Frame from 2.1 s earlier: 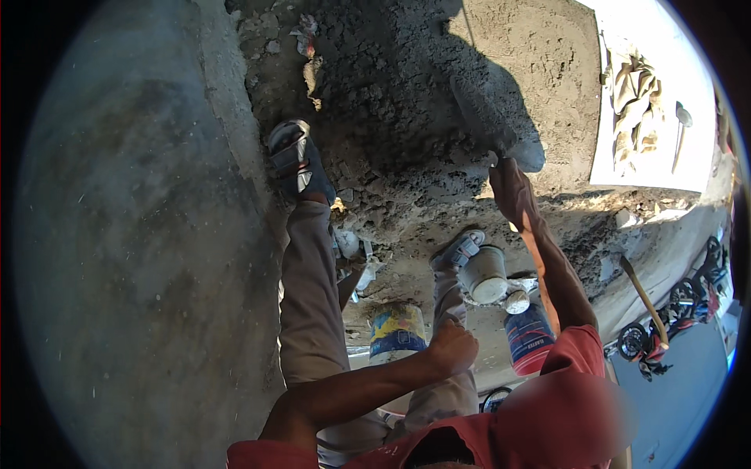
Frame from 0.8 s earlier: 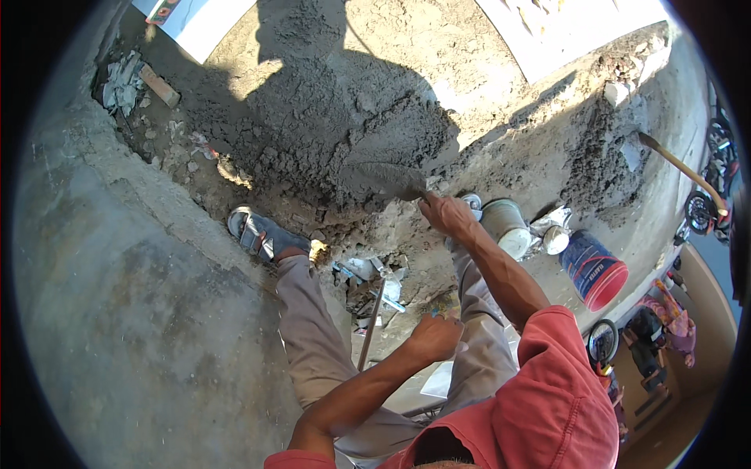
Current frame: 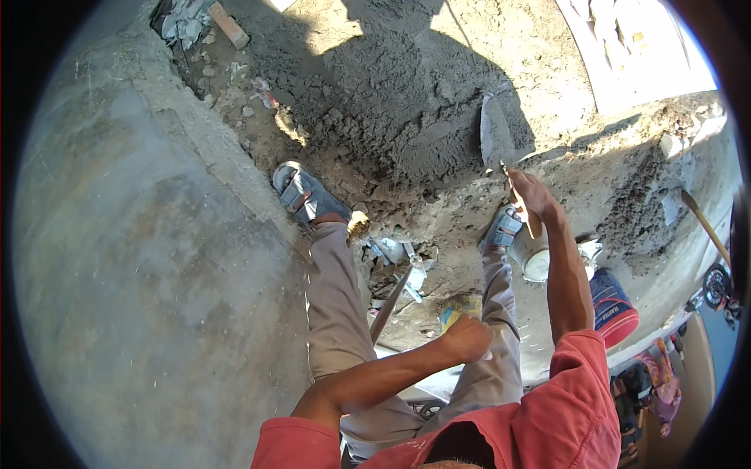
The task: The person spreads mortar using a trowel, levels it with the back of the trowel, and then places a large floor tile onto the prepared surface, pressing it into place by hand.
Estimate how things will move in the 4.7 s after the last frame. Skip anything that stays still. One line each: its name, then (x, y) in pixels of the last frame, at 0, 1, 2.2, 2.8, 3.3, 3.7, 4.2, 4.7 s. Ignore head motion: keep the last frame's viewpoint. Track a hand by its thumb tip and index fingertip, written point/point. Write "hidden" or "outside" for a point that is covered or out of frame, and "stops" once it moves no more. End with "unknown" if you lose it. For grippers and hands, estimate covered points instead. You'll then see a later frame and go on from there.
steel trowel with wooden handle: (499, 143) (437, 181) (446, 171) (465, 102) (414, 100) (414, 72) (408, 45) (380, 48)
left hand: (488, 356)/(480, 341) (491, 357)/(483, 338) (493, 361)/(488, 344) (495, 355)/(490, 337) (491, 357)/(486, 335) (491, 358)/(483, 338) (493, 352)/(489, 337) (478, 342)/(478, 331)
right hand: (512, 171)/(509, 188) (461, 191)/(471, 199) (474, 163)/(480, 155) (478, 69)/(481, 79) (436, 68)/(449, 69) (427, 39)/(439, 40) (416, 24)/(422, 24) (413, 44)/(418, 41)

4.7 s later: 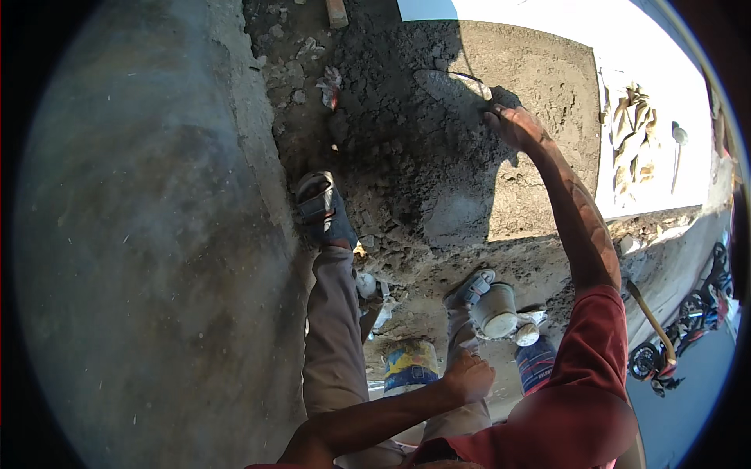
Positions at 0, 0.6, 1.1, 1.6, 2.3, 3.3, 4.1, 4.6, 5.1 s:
steel trowel with wooden handle: (465, 96) (449, 80) (501, 115) (501, 178) (483, 170) (538, 172) (544, 195) (486, 236) (496, 204)
right hand: (497, 109)/(499, 106) (471, 103)/(476, 118) (519, 140)/(520, 146) (504, 199)/(493, 214) (509, 180)/(512, 182) (552, 159)/(553, 155) (532, 219)/(530, 227) (521, 235)/(523, 238) (509, 230)/(509, 230)

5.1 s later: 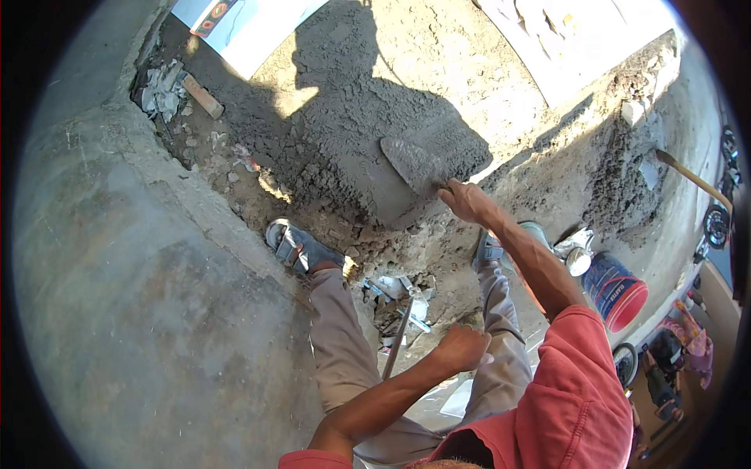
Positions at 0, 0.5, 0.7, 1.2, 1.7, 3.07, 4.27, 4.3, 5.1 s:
steel trowel with wooden handle: (419, 170) (441, 126) (427, 144) (425, 179) (479, 176) (417, 191) (461, 105) (445, 120) (496, 129)
left hand: (490, 360)/(479, 344) (501, 361)/(494, 340) (497, 359)/(488, 342) (501, 354)/(490, 339) (496, 359)/(488, 342) (489, 356)/(481, 337) stops
right hand: (442, 186)/(451, 184) (470, 91)/(473, 82) (454, 127)/(458, 120) (454, 204)/(458, 193) (487, 204)/(493, 202) (436, 216)/(445, 218) (479, 123)/(482, 143) (475, 134)/(481, 152) (510, 156)/(512, 163)

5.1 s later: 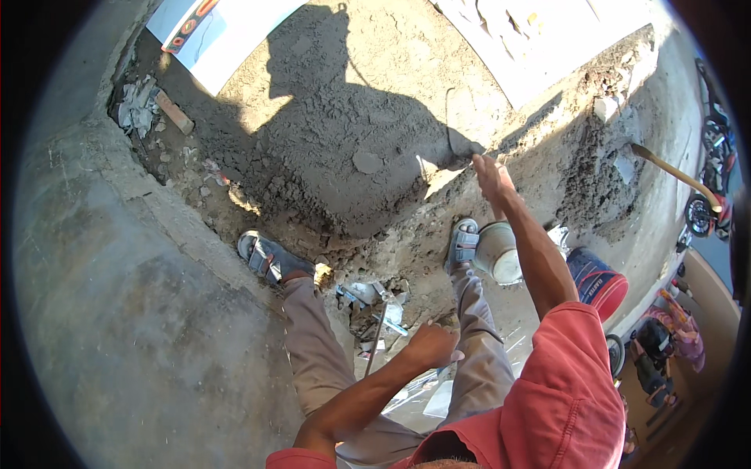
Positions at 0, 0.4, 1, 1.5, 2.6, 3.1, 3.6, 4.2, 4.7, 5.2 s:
steel trowel with wooden handle: (462, 134) (429, 169) (416, 181) (409, 156) (344, 112) (340, 141) (312, 121) (313, 99) (335, 135) (366, 162)
right hand: (477, 160)/(480, 167) (453, 188)/(453, 189) (447, 187)/(452, 197) (427, 182)/(433, 197) (366, 115)/(378, 109) (364, 138)/(383, 136) (334, 109)/(347, 104) (339, 98)/(353, 93) (357, 126)/(367, 123) (397, 156)/(405, 152)

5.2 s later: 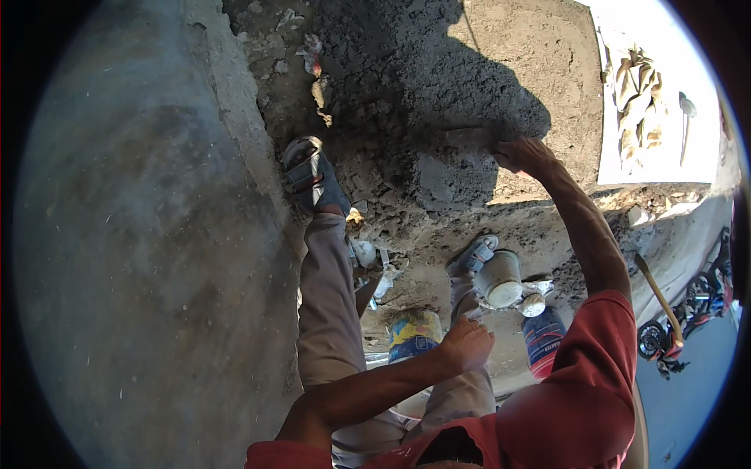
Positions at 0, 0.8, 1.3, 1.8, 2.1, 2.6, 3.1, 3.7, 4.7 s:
steel trowel with wooden handle: (467, 141) (530, 187) (527, 166) (574, 154) (700, 208) (560, 170) (432, 59) (309, 68) (347, 270)
left hand: (482, 353)/(479, 340) (477, 363)/(470, 346) (470, 343)/(460, 326) (365, 352)/(348, 336) (363, 337)/(347, 327) (362, 335)/(349, 325) (363, 338)/(349, 326) (369, 329)/(353, 316) (413, 391)/(417, 388)
right hand: (501, 155)/(506, 155) (515, 217)/(517, 219) (490, 180)/(494, 180) (519, 162)/(522, 155) (552, 191)/(563, 175) (508, 192)/(514, 188) (469, 88)/(470, 81) (394, 130)/(393, 121) (604, 285)/(601, 279)

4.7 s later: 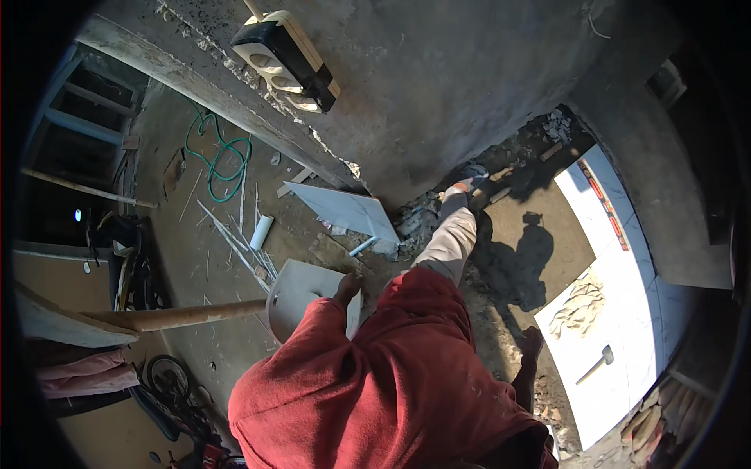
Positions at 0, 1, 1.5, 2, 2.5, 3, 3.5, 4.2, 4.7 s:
large white marble-pattern floor tile: (349, 213) (363, 200) (365, 201) (363, 217) (401, 234) (449, 272) (532, 335) (576, 325) (502, 287)
left hand: (363, 278)/(360, 284) (364, 207)/(363, 197) (355, 200)/(357, 185) (348, 213)/(350, 211) (361, 225)/(363, 223) (416, 237)/(434, 235) (498, 255)/(504, 266) (556, 238)/(559, 248) (502, 227)/(499, 231)
right hand: (529, 329)/(528, 328) (422, 408)/(423, 405) (400, 400)/(401, 398) (408, 365)/(411, 365) (418, 252)/(430, 233) (467, 319)/(475, 309) (551, 400)/(557, 404) (612, 408)/(612, 412) (525, 348)/(518, 351)

